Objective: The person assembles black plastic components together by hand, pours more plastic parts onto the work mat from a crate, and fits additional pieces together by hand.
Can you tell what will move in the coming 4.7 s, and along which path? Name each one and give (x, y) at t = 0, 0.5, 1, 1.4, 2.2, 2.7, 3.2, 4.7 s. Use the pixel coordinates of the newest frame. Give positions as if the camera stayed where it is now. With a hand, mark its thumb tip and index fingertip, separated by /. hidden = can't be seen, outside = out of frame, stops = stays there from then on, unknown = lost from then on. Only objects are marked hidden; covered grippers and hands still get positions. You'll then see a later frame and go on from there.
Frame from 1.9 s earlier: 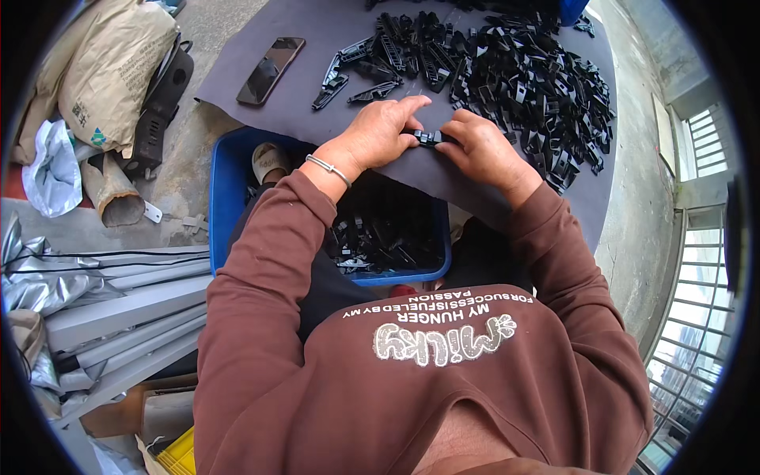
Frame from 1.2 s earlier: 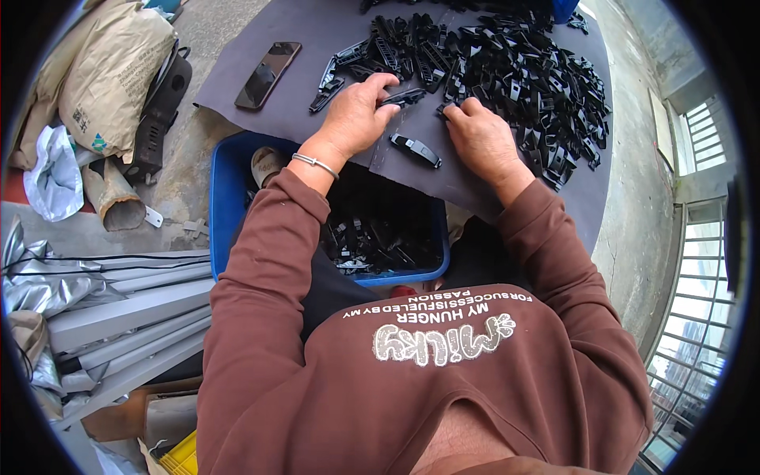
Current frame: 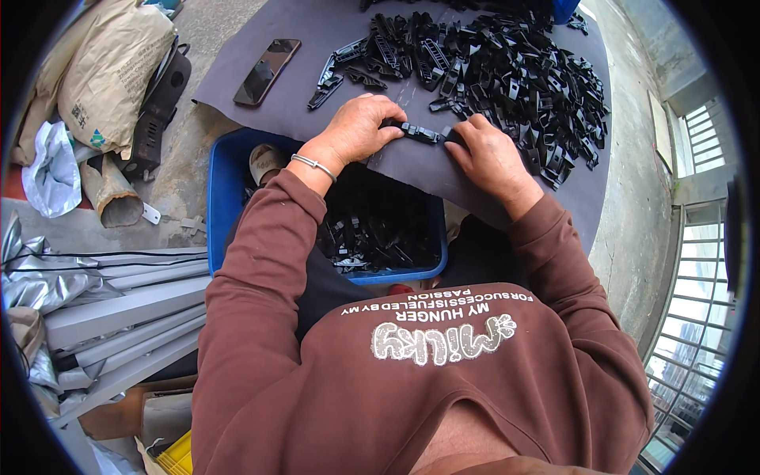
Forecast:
long black plastic part: (416, 132) (414, 132) (386, 161) (386, 161) (386, 161) (386, 161) (386, 161) hidden
long black plastic part: (366, 80) (366, 80) (375, 90) (404, 108) (405, 125) (411, 130) (402, 127) hidden
long black plastic part: (325, 91) (325, 91) (325, 91) (325, 91) (325, 91) (325, 91) (325, 91) (406, 132)
small black plastic clip: (454, 137) (431, 133) hidden hidden hidden hidden hidden hidden
left hand: (398, 133)/(400, 119) (400, 135)/(402, 123) (369, 90)/(381, 67) (397, 93)/(398, 89) (388, 128)/(390, 115) (400, 130)/(402, 120) (395, 136)/(397, 125) (393, 133)/(405, 102)
right hand: (455, 139)/(462, 131) (425, 144)/(433, 134) (427, 114)/(429, 100) (447, 139)/(443, 132) (447, 144)/(450, 135) (434, 140)/(436, 128) (407, 142)/(412, 130) (425, 144)/(427, 131)

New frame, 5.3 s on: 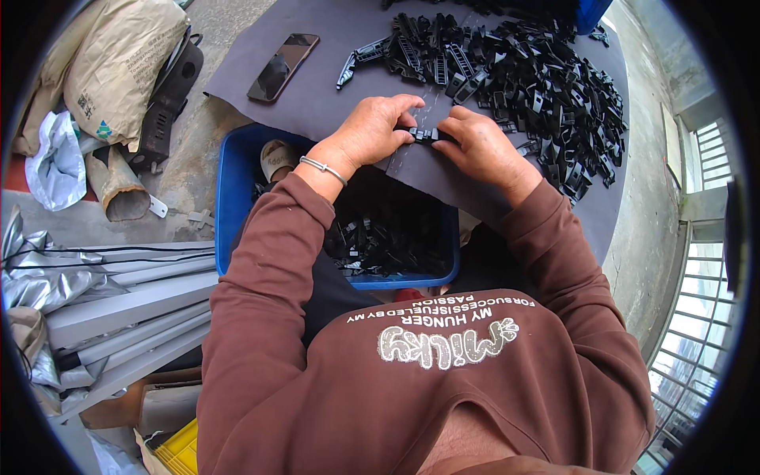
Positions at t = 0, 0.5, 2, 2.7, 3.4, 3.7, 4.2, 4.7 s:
long black plastic part: (424, 135) (419, 176) hidden hidden hidden hidden hidden hidden
long black plastic part: hidden hidden (432, 87) (432, 87) (433, 111) (434, 130) (437, 127) (426, 124)
left hand: (408, 137)/(423, 104) (436, 138)/(442, 104) (421, 133)/(426, 120) (420, 143)/(422, 130) (424, 130)/(422, 114) (420, 120)/(429, 105) (416, 125)/(427, 103) (418, 132)/(426, 110)
right hand: (437, 147)/(443, 135) (485, 144)/(493, 135) (456, 150)/(458, 137) (440, 148)/(449, 137) (486, 144)/(483, 139) (493, 147)/(488, 141) (465, 142)/(469, 130) (430, 134)/(435, 123)

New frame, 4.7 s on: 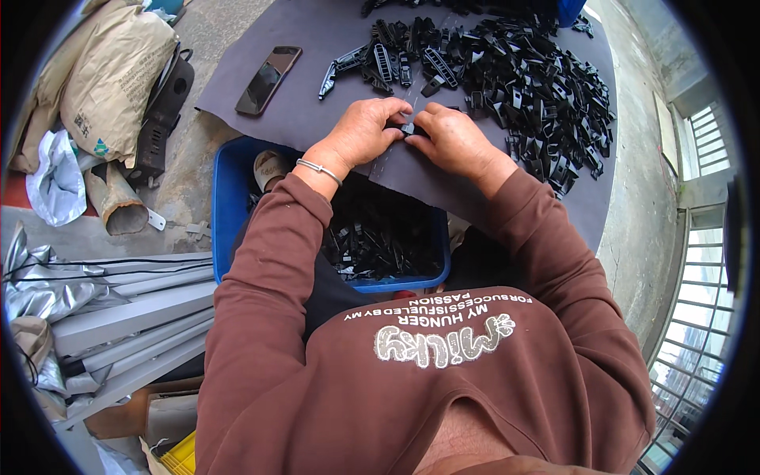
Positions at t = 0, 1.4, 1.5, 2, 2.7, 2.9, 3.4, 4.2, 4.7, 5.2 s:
long black plastic part: (376, 83) (412, 130) (411, 131) (402, 171) hidden hidden hidden hidden hidden hidden
long black plastic part: hidden hidden hidden hidden (406, 115) (411, 110) (424, 145) (413, 150) (407, 164) hidden
long black plastic part: hidden hidden hidden hidden (393, 91) (394, 91) (380, 105) (380, 105) (380, 105) (394, 103)
small black plastic clip: hidden hidden hidden hidden hidden (499, 102) (462, 132) (435, 153) hidden hidden
left hand: (401, 136)/(408, 113) (396, 133)/(398, 119) (398, 135)/(401, 123) (407, 95)/(405, 66) (391, 123)/(406, 109) (391, 121)/(407, 110) (410, 150)/(422, 124) (406, 154)/(413, 129) (405, 167)/(415, 143) (378, 120)/(379, 105)
right hand: (412, 137)/(417, 127) (432, 139)/(438, 126) (428, 138)/(431, 124) (429, 97)/(439, 87) (441, 127)/(446, 114) (486, 104)/(497, 94) (457, 145)/(461, 130) (432, 161)/(439, 151) (423, 170)/(428, 158) (444, 146)/(443, 138)

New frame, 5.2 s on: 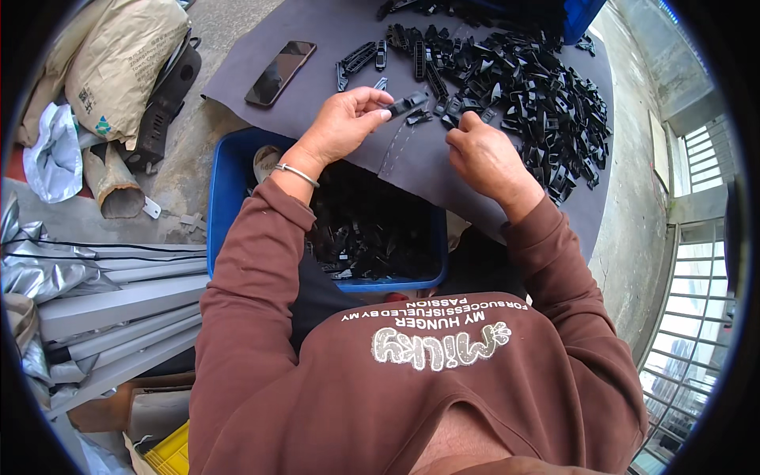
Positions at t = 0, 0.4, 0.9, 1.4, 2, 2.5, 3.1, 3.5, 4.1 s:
long black plastic part: (407, 103) (421, 143) (412, 151) hidden hidden hidden hidden hidden hidden
long black plastic part: (380, 84) (380, 84) (380, 84) (409, 125) (420, 141) (413, 135) hidden hidden hidden
long black plastic part: hidden hidden hidden hidden hidden hidden (419, 92) (401, 133) (426, 145)
small black plastic clip: hidden hidden hidden hidden hidden hidden (449, 129) (488, 131) (463, 146)
left hand: (389, 120)/(390, 105) (399, 145)/(399, 135) (399, 140)/(398, 128) (394, 125)/(394, 115) (400, 139)/(403, 126) (404, 144)/(406, 127) (412, 101)/(409, 82) (404, 130)/(402, 114) (408, 152)/(410, 134)
right hand: (450, 149)/(450, 141) (449, 154)/(453, 144) (423, 158)/(425, 145) (457, 159)/(450, 149) (460, 145)/(463, 128) (418, 146)/(421, 133) (454, 139)/(456, 121) (479, 162)/(482, 155) (461, 155)/(464, 137)

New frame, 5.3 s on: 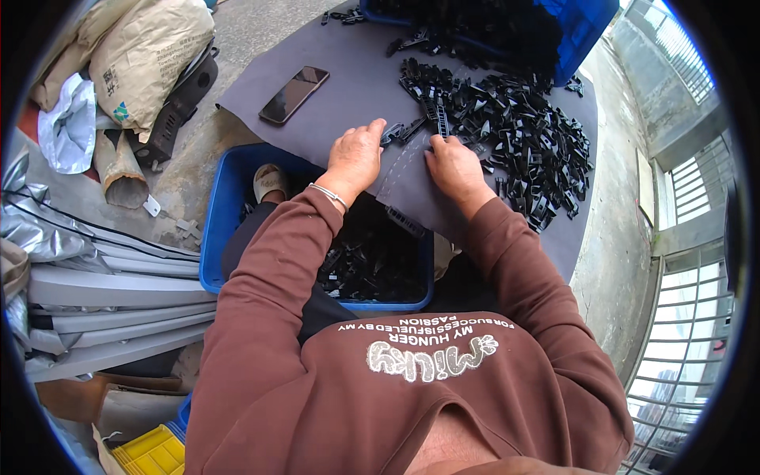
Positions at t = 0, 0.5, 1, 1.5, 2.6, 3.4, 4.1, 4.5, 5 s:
long black plastic part: (392, 134) (412, 163) (410, 166) (407, 192) hidden hidden hidden hidden hidden
long black plastic part: (412, 129) (412, 129) (412, 129) (414, 127) (421, 169) hidden hidden hidden hidden
long black plastic part: (442, 121) (442, 121) (442, 121) (442, 121) (442, 121) (447, 121) (452, 120) (428, 153) (436, 167)
small black plastic clip: hidden (447, 177) (424, 169) hidden hidden hidden hidden hidden hidden
small black plastic clip: hidden hidden hidden hidden hidden hidden (451, 186) (458, 178) (461, 170)
left hand: (382, 146)/(379, 127) (393, 165)/(394, 155) (402, 169)/(404, 160) (403, 141)/(406, 126) (405, 169)/(413, 147) (441, 144)/(446, 127) (441, 132)/(443, 118) (412, 149)/(406, 142) (417, 164)/(420, 154)
right hand: (425, 152)/(439, 145) (452, 180)/(456, 172) (416, 178)/(422, 169) (438, 151)/(447, 143) (438, 177)/(439, 164) (468, 168)/(469, 155) (458, 194)/(454, 184) (460, 184)/(462, 171) (458, 180)/(459, 166)

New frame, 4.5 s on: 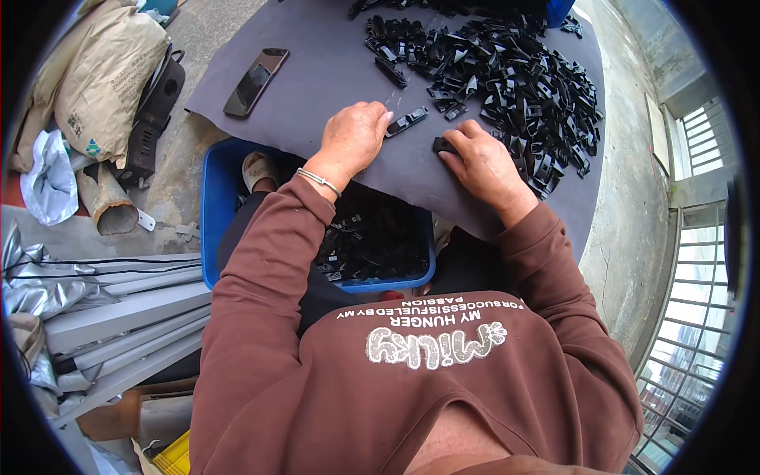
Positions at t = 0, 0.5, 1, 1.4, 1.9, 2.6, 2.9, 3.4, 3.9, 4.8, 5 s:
long black plastic part: (406, 121) (416, 135) (415, 136) (404, 187) hidden hidden hidden hidden hidden hidden hidden
long black plastic part: (391, 71) (391, 71) (391, 71) (391, 71) (378, 84) (420, 119) (421, 125) (414, 123) (420, 127) (419, 129) (420, 140)
small black plastic clip: hidden hidden hidden hidden (430, 139) (443, 128) (442, 130) hidden hidden hidden hidden
left hand: (387, 119)/(380, 112) (395, 136)/(396, 124) (397, 137)/(399, 127) (396, 138)/(399, 127) (382, 108)/(379, 104) (398, 118)/(407, 100) (403, 129)/(416, 101) (404, 129)/(412, 108) (404, 128)/(411, 106) (413, 135)/(420, 117) (413, 145)/(420, 131)
right hand: (445, 152)/(447, 137) (443, 147)/(443, 132) (433, 145)/(432, 133) (438, 145)/(437, 128) (437, 136)/(431, 130) (441, 140)/(441, 124) (440, 137)/(442, 125) (416, 137)/(427, 130) (433, 145)/(438, 121) (411, 46)/(424, 33) (392, 72)/(394, 57)

